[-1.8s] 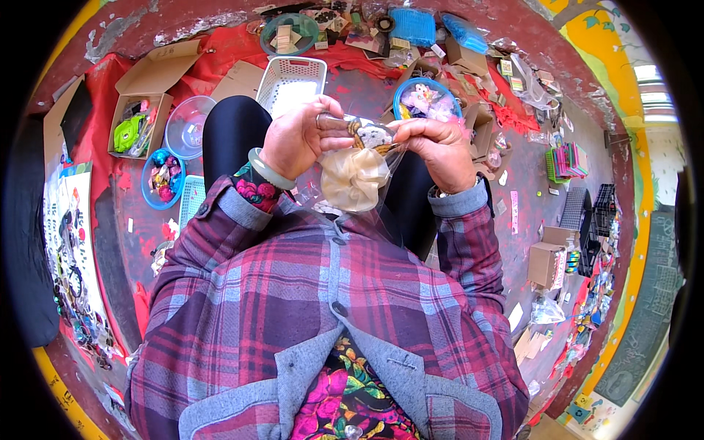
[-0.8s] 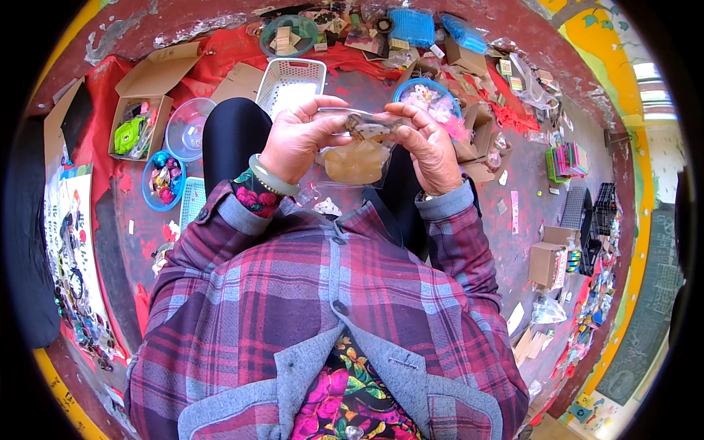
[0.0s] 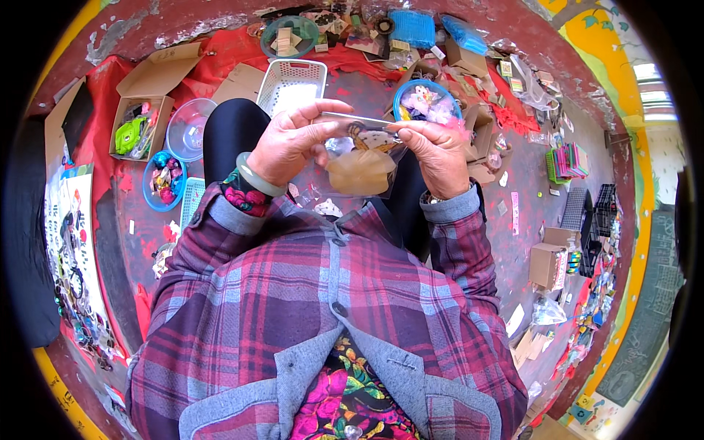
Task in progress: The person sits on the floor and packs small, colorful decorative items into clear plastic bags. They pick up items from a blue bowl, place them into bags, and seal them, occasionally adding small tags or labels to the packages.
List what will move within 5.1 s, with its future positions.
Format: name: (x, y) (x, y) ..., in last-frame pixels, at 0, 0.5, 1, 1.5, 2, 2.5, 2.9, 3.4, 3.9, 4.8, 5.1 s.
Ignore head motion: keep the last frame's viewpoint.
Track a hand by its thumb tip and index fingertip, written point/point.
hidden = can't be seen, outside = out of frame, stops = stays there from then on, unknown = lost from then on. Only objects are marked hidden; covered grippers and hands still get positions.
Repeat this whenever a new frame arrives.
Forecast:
clear bag with cream fabric ornament: (361, 163) (365, 161) (368, 149) (397, 126) (358, 109) (352, 152) (354, 155) (364, 156) (365, 157) (368, 160) (351, 151)
left hand: (332, 124)/(345, 110) (365, 145)/(366, 131) (331, 121)/(335, 117) (339, 104)/(345, 103) (339, 114)/(342, 111) (342, 141)/(348, 137) (346, 138)/(353, 131) (343, 159)/(363, 149) unknown
right hand: (404, 134)/(394, 128) (384, 143)/(378, 132) (407, 127)/(401, 117) (451, 101)/(441, 95) (455, 99)/(442, 92) (447, 109)/(430, 106) (442, 110)/(425, 110) (431, 111)/(415, 111) (425, 109)/(409, 113) (419, 111)/(405, 114) (436, 105)/(422, 110)

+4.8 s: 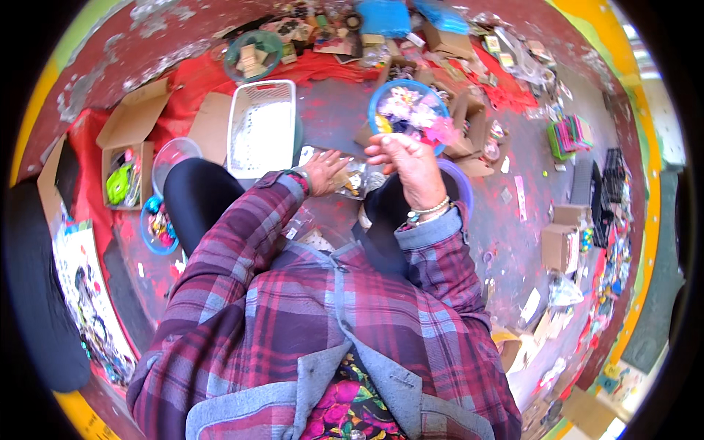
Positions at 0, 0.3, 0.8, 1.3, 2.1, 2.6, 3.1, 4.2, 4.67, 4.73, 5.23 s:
clear bag with cream fabric ornament: (352, 178) (331, 172) stops
clear self-seal plastic bag: hidden hidden hidden hidden hidden hidden hidden (269, 136) (258, 122) (257, 119) (263, 157)
left hand: (335, 186)/(346, 157) (316, 139)/(308, 144) (239, 160)/(240, 162) (246, 156)/(242, 151) (234, 143)/(227, 141) (236, 147)/(236, 147) (234, 143)/(231, 142) (252, 125)/(252, 123) (246, 118)/(249, 115) (245, 115)/(248, 112) (240, 124)/(252, 113)
right hand: (388, 137)/(374, 140) (407, 126)/(392, 133) (412, 120)/(400, 137) (399, 122)/(389, 143) (387, 125)/(379, 147) (386, 127)/(380, 149) (386, 128)/(377, 147) (370, 134)/(367, 158) (371, 130)/(366, 150) (370, 129)/(365, 148) (295, 204)/(305, 157)

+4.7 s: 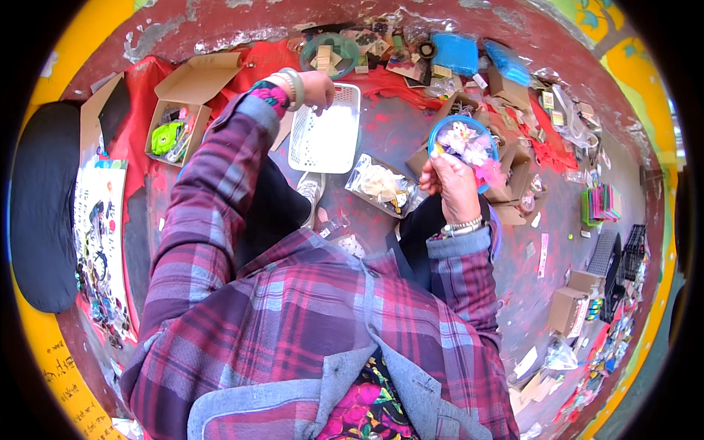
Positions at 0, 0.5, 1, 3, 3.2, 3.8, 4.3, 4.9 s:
clear self-seal plastic bag: (329, 115) (339, 149) (387, 180) (551, 212) (530, 181) (335, 113) (336, 130) (385, 118)
left hand: (320, 108)/(323, 107) (329, 112)/(341, 107) (333, 123)/(353, 115) (337, 195)/(333, 196) (355, 196)/(350, 203) (371, 175)/(383, 147) (316, 123)/(335, 115) (319, 154)/(338, 131)
right hand: (437, 153)/(427, 169) (361, 198)/(386, 158) (435, 160)/(426, 153) (582, 191)/(581, 191) (567, 155)/(563, 151) (386, 176)/(396, 162) (385, 198)/(382, 193) (420, 191)/(416, 187)

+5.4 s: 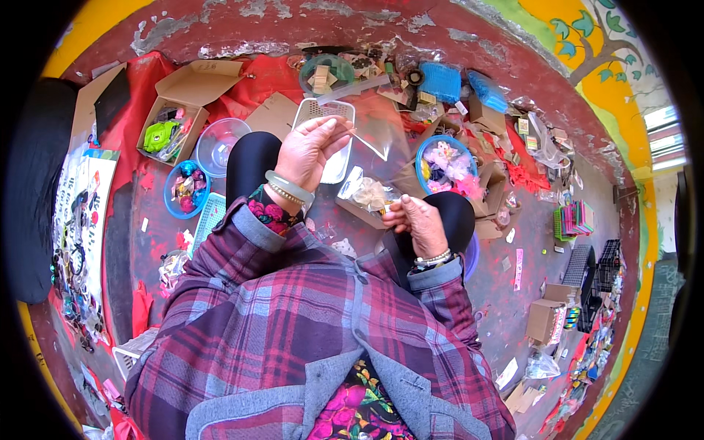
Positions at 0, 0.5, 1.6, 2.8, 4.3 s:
clear self-seal plastic bag: (363, 132) (391, 186) (382, 199) (397, 144) (376, 198)
left hand: (330, 123)/(343, 119) (375, 175)/(383, 175) (374, 188)/(376, 185) (377, 194)/(392, 181) (370, 189)/(377, 190)
right hand: (408, 196)/(395, 205) (410, 191)/(415, 175) (399, 207)/(395, 204) (430, 183)/(420, 179) (392, 204)/(392, 197)

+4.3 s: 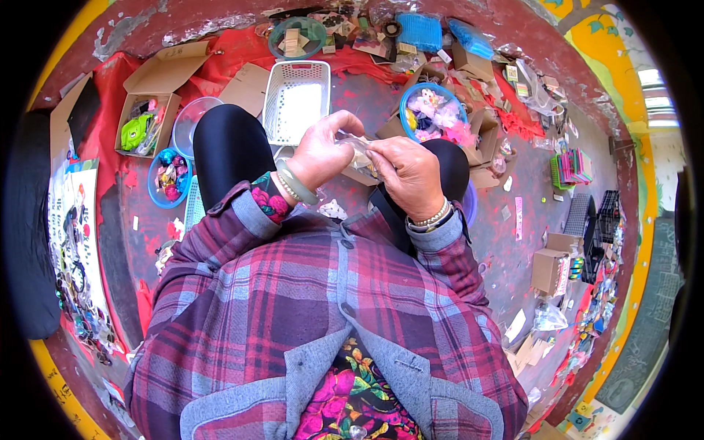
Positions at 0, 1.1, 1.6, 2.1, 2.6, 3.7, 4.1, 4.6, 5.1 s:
clear self-seal plastic bag: (356, 152) (366, 143) (363, 147) (368, 123) (367, 112) (378, 117) (376, 119) (372, 120) (369, 114)
small plush doll with pink tulle skirt: (428, 103) (428, 103) (428, 103) (428, 103) (428, 103) (428, 110) (455, 119) (461, 110) (492, 109)
left hand: (348, 143)/(357, 144) (354, 143)/(360, 139) (365, 162)/(368, 134) (365, 126)/(359, 102) (352, 101)/(358, 99) (352, 104)/(356, 99) (351, 106)/(355, 103) (347, 106)/(351, 103) (345, 104)/(348, 101)
right hand: (374, 156)/(374, 149) (361, 166)/(363, 158) (372, 166)/(369, 165) (369, 151)/(367, 138) (372, 131)/(365, 111) (434, 111)/(438, 110) (473, 125)/(471, 122) (475, 116)/(475, 110) (498, 118)/(498, 107)

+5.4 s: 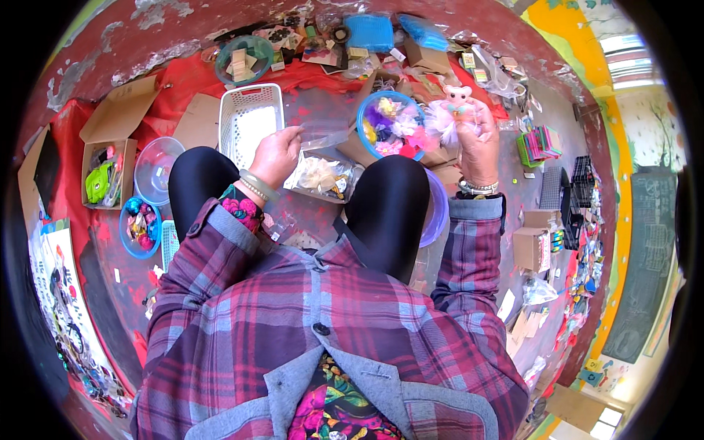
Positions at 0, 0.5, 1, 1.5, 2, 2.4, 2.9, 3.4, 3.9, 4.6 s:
clear self-seal plastic bag: (324, 145) (319, 140) (324, 149) (320, 155) (317, 154) (313, 148) (312, 153) (311, 161) (315, 139) (315, 141)
small plush doll with pink tulle skirt: (448, 114) (356, 101) (328, 126) (320, 145) (319, 149) (310, 149) (312, 158) (313, 170) (323, 157) (324, 155)
left hand: (298, 136)/(300, 131) (297, 137)/(299, 131) (304, 137)/(305, 133) (306, 142)/(310, 136) (308, 141)/(311, 135) (299, 132)/(304, 134) (303, 135)/(310, 139) (307, 137)/(315, 148) (282, 117)/(301, 124) (284, 107)/(276, 94)
right hand: (458, 121)/(462, 97) (373, 106)/(375, 86) (347, 126)/(343, 117) (333, 138)/(329, 135) (327, 146)/(323, 144) (316, 154)/(313, 139) (322, 152)/(314, 145) (314, 171)/(310, 153) (333, 119)/(336, 101) (324, 121)/(319, 122)

